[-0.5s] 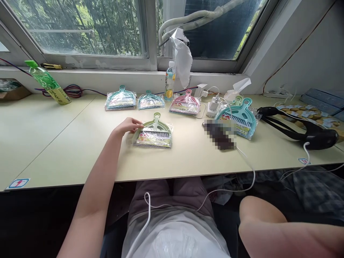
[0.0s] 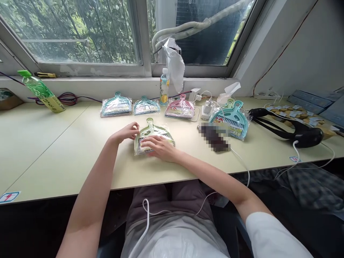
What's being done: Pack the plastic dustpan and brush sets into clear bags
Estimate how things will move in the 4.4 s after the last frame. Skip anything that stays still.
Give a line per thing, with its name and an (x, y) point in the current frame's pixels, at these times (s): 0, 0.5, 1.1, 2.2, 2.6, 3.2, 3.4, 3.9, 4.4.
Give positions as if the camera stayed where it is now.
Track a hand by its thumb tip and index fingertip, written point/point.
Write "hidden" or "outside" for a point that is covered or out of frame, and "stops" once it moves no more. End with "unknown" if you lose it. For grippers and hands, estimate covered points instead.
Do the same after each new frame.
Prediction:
green plastic dustpan: (154, 138) (147, 125) (153, 119) (159, 125) (162, 119) (141, 123) (145, 124) (147, 126) (145, 132)
green brush with grey bristles: (154, 140) (149, 125) (157, 119) (163, 125) (165, 120) (145, 123) (148, 126) (152, 129) (177, 124)
clear plastic bag: (154, 140) (146, 125) (150, 119) (129, 107) (101, 127) stops
colorful paper label card: (150, 147) (155, 127) (163, 124) (174, 126) (180, 124) (178, 131) (178, 131) (178, 131) hidden
left hand: (141, 134)/(139, 130) (140, 127)/(136, 122) (144, 128)/(145, 117) (120, 120)/(120, 121) (111, 111)/(104, 107) (132, 112)/(133, 120) (137, 113)/(137, 121) (141, 115)/(144, 119) (134, 120)/(129, 128)
right hand: (146, 153)/(142, 148) (156, 133)/(154, 136) (166, 125)/(168, 124) (168, 126)/(172, 122) (172, 124)/(176, 122) (176, 122)/(178, 114) (155, 120)/(157, 118) (144, 122)/(147, 120) (168, 117)/(173, 113)

